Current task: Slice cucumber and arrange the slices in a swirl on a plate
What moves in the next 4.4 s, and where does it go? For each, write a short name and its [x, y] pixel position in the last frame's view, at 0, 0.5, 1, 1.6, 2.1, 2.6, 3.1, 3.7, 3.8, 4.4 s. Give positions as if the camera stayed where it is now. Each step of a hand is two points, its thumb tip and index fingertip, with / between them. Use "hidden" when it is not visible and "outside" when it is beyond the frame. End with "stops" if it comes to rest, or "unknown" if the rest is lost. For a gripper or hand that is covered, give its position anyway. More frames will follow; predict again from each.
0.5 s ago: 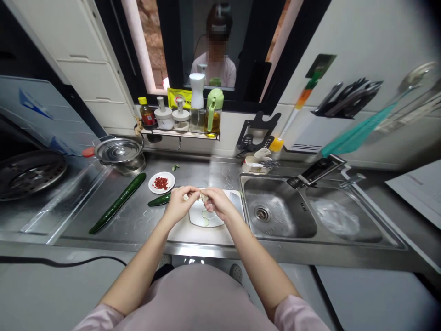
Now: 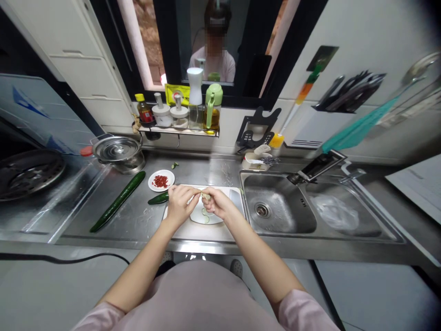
thin cucumber slice: [205, 196] [202, 199] [202, 204] [204, 211] [204, 215] stops
left hand: [199, 195]/[201, 194] [197, 195]/[199, 195] [201, 201]/[200, 195] [200, 210]/[200, 206] [200, 213]/[203, 211] [200, 213]/[203, 212] [201, 213]/[203, 212] [201, 214]/[205, 213] [200, 214]/[206, 214] [201, 217]/[207, 217]
right hand: [203, 191]/[204, 195] [201, 194]/[202, 196] [203, 201]/[205, 204] [208, 208]/[207, 209] [210, 210]/[207, 211] [209, 210]/[208, 211] [209, 211]/[208, 211] [215, 209]/[215, 208] [214, 211]/[215, 209] [215, 213]/[216, 213]

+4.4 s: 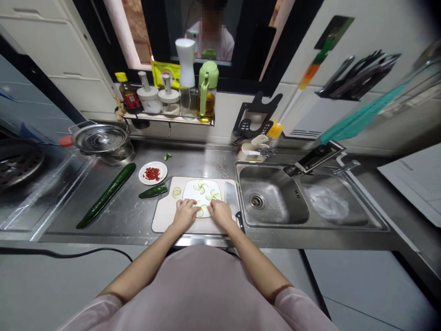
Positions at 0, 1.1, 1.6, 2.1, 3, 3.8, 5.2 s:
thin cucumber slice: [177, 191] [177, 191] [177, 191] [176, 192] [195, 185] [196, 178] [195, 190]
left hand: [195, 211]/[201, 210] [175, 196]/[173, 193] [174, 197]/[175, 193] [180, 196]/[179, 192] [193, 182]/[194, 182] [194, 172]/[195, 172] [193, 186]/[192, 181]
right hand: [210, 206]/[211, 206] [221, 204]/[220, 206] [218, 200]/[217, 203] [214, 198]/[214, 202] [196, 184]/[199, 188] [197, 170]/[198, 175] [195, 187]/[197, 191]

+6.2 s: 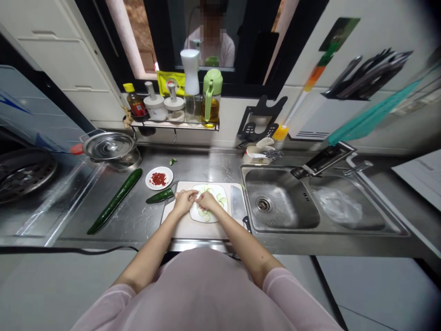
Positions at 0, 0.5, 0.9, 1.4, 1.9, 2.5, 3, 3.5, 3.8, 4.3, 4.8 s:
left hand: [195, 196]/[198, 192] [192, 196]/[197, 192] [188, 194]/[190, 191] [194, 199]/[193, 195] [195, 198]/[194, 195] [195, 198]/[195, 195] [187, 195]/[187, 191] [180, 200]/[178, 195] [183, 197]/[179, 192] [183, 197]/[181, 193] [182, 196]/[185, 194]
right hand: [196, 200]/[198, 205] [197, 201]/[199, 200] [199, 201]/[199, 200] [199, 201]/[199, 201] [198, 203]/[198, 202] [200, 203]/[199, 204] [205, 198]/[204, 196] [225, 202]/[223, 204] [226, 207]/[225, 209] stops

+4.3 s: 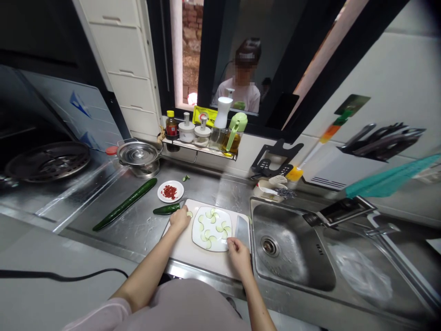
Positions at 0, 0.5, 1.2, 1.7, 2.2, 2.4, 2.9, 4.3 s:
thin cucumber slice: [189, 214] [191, 215] [210, 215] [215, 218] [216, 219] [216, 218] [217, 221] [217, 228]
left hand: [188, 216]/[187, 211] [187, 214]/[190, 213] [211, 215]/[208, 209] [215, 216]/[212, 215] [214, 216]/[213, 217] [214, 218]/[213, 218] stops
right hand: [228, 239]/[226, 241] [228, 239]/[225, 242] [213, 215]/[212, 214] [217, 213]/[216, 216] [218, 214]/[217, 217] [218, 214]/[217, 217] [216, 216]/[218, 222] [215, 222]/[215, 224]

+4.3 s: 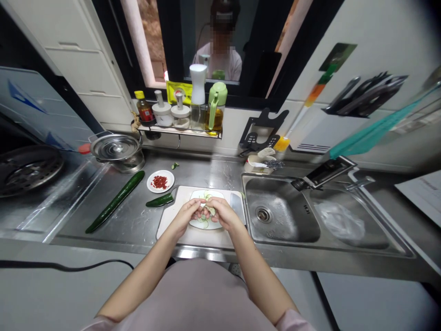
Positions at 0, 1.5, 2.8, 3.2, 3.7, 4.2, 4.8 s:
thin cucumber slice: [208, 209] [197, 203] stops
left hand: [203, 201]/[207, 202] [191, 205]/[192, 204] [191, 205]/[190, 203] [191, 205]/[190, 204] [192, 205]/[192, 203] [193, 204]/[192, 203] [193, 203]/[191, 199]
right hand: [206, 204]/[207, 206] [202, 201]/[200, 202] [202, 203]/[201, 200] [201, 202]/[200, 202] [198, 205]/[197, 206] [199, 205]/[198, 207] [211, 199]/[210, 198]

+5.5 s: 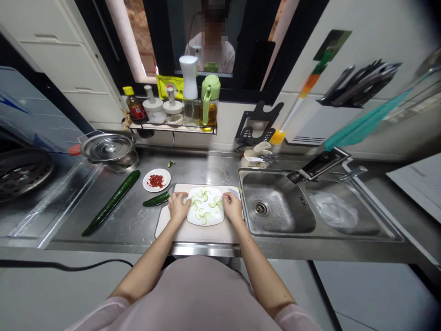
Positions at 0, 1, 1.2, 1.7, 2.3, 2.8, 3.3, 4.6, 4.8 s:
pinch of chopped red chili: hidden hidden hidden hidden hidden [161, 176] [188, 171] [206, 183] [209, 187]
left hand: [189, 199]/[187, 195] [179, 196]/[179, 193] [164, 184]/[163, 181] [160, 174]/[161, 173] [164, 174]/[164, 174] [163, 171]/[162, 170] [189, 169]/[187, 167] [193, 177]/[191, 179] [181, 180]/[181, 177]
right hand: [225, 196]/[222, 196] [234, 206]/[233, 206] [234, 207]/[233, 206] [234, 208]/[233, 208] [234, 209]/[234, 209] [229, 207]/[228, 208] [215, 186]/[213, 185] [207, 183]/[206, 185] [210, 187]/[209, 188]

